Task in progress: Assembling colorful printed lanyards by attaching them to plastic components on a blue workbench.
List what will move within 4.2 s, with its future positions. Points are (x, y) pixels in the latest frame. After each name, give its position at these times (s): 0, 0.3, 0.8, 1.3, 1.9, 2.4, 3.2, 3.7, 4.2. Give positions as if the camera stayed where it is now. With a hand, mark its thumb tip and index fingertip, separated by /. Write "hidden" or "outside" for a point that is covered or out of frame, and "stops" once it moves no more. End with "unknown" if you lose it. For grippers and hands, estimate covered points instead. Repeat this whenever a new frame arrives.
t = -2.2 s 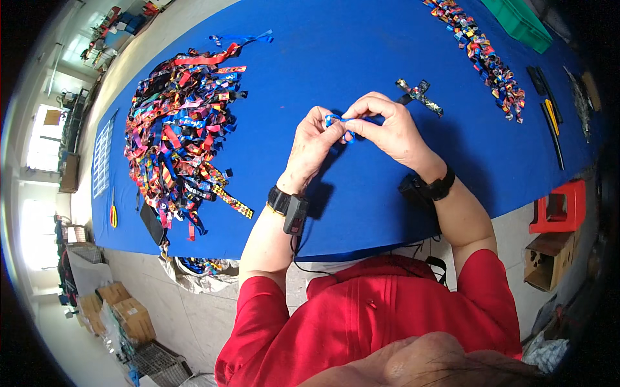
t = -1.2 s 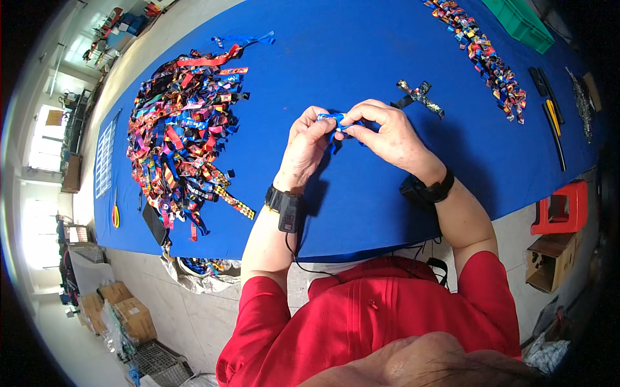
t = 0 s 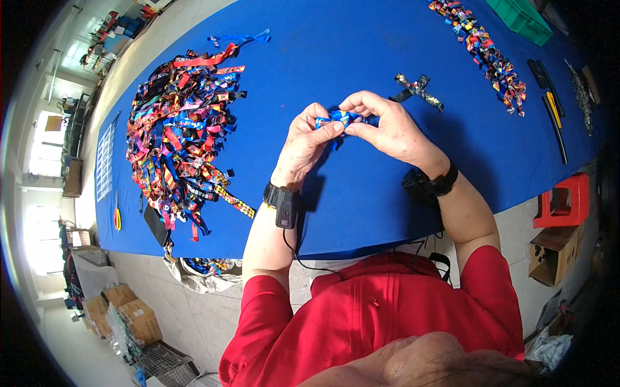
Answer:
blue printed lanyard ribbon bow: (342, 119) (343, 120) (346, 125) (348, 118) (352, 114) (354, 115) (350, 116) (348, 118) (351, 131)
left hand: (337, 123)/(326, 122) (340, 125)/(327, 124) (347, 133)/(331, 130) (348, 123)/(332, 124) (353, 120)/(340, 122) (352, 121)/(338, 121) (351, 125)/(335, 127) (340, 126)/(325, 128) (340, 128)/(332, 129)
right hand: (350, 127)/(347, 109) (350, 127)/(346, 111) (353, 132)/(347, 112) (352, 126)/(345, 113) (359, 124)/(355, 113) (360, 122)/(356, 110) (355, 123)/(353, 110) (347, 128)/(344, 120) (346, 115)/(344, 131)

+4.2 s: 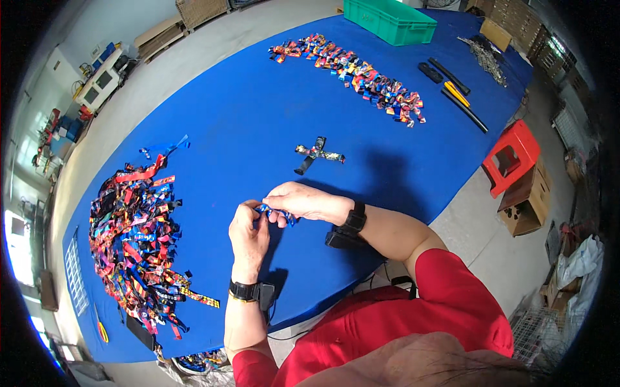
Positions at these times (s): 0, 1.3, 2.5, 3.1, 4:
blue printed lanyard ribbon bow: (272, 212) (274, 200) (265, 200) (266, 207) (267, 208)
left hand: (262, 213)/(255, 216) (276, 213)/(265, 218) (249, 205)/(251, 192) (268, 209)/(269, 205) (266, 210)/(267, 206)
right hand: (264, 200)/(267, 214) (273, 181)/(274, 189) (269, 187)/(268, 184) (266, 197)/(264, 193) (268, 197)/(265, 198)

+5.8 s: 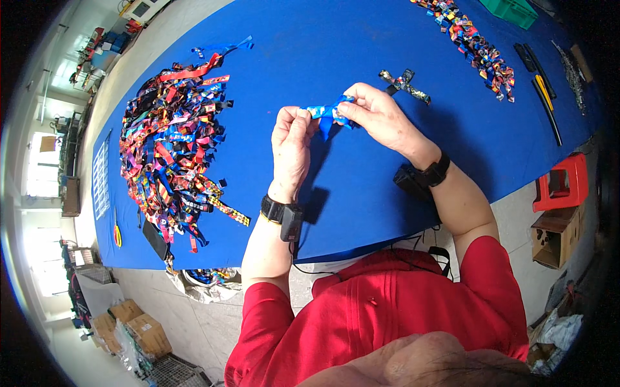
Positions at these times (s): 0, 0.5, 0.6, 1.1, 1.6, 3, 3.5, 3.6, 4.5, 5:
left hand: (302, 114)/(306, 114) (320, 112)/(332, 115) (320, 114)/(330, 118) (324, 117)/(333, 121) (330, 122)/(332, 126) (314, 112)/(316, 114) (308, 112)/(310, 112) (309, 111)/(312, 112) (328, 119)/(333, 113) (319, 116)/(326, 115)
right hand: (340, 108)/(339, 109) (340, 106)/(338, 109) (338, 110)/(335, 112) (340, 110)/(335, 111) (346, 105)/(344, 106) (340, 102)/(343, 110) (340, 104)/(344, 107) (341, 104)/(344, 107) (341, 102)/(333, 109) (345, 94)/(345, 98)

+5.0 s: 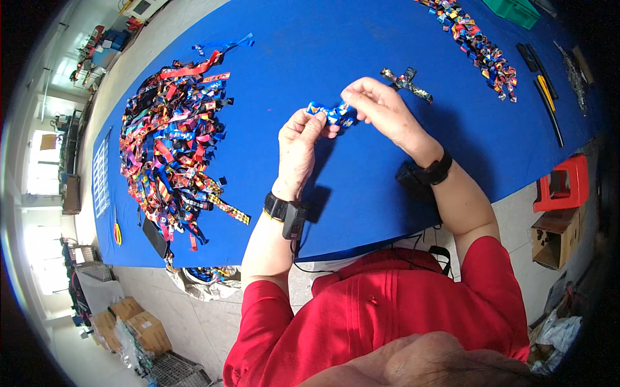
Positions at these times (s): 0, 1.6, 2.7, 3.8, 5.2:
blue printed lanyard ribbon bow: (332, 114) (342, 126) (333, 115) stops
left hand: (320, 114)/(327, 113) (337, 121)/(337, 123) (320, 113)/(328, 114) stops
right hand: (347, 92)/(346, 96) (344, 98)/(346, 101) (339, 108)/(340, 110) (343, 103)/(347, 110) (345, 98)/(341, 98)

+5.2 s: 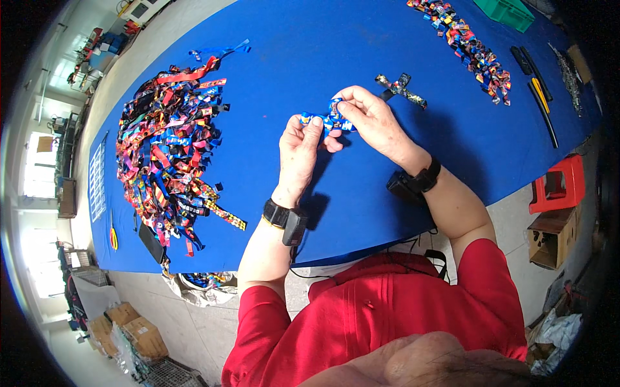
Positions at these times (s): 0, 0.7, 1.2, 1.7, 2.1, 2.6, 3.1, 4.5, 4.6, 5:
left hand: (318, 119)/(321, 123) (318, 121)/(324, 111) (316, 121)/(326, 114) (314, 122)/(328, 118) (312, 120)/(329, 116) (308, 120)/(325, 117) (313, 121)/(329, 120) (309, 119)/(326, 110) stops
right hand: (340, 105)/(335, 104) (344, 102)/(341, 102) (344, 100)/(341, 100) (339, 105)/(337, 107) (342, 107)/(334, 104) (340, 114)/(334, 108) (339, 118)/(335, 111) (347, 100)/(335, 107) stops

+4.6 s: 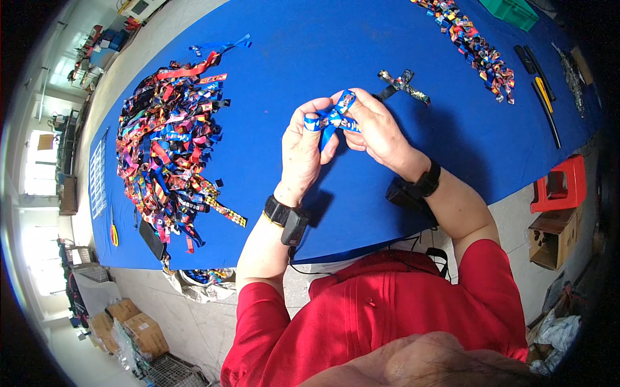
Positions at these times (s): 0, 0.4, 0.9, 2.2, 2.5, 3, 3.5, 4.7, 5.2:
blue printed lanyard ribbon bow: (333, 118) (331, 118) (335, 117) (323, 106) (335, 87) (333, 97) (339, 102) stops
left hand: (311, 114)/(328, 105) (307, 114)/(327, 105) (313, 118)/(333, 111) (322, 116)/(323, 116) (305, 97)/(295, 93) (141, 343)/(218, 329) (150, 353)/(209, 357) (154, 347)/(199, 346) (150, 341)/(204, 354)
right hand: (351, 95)/(338, 102) (349, 96)/(336, 103) (349, 96)/(335, 103) (334, 108)/(335, 110) (343, 94)/(345, 97) (347, 99)/(343, 101) (349, 104)/(347, 108) stops

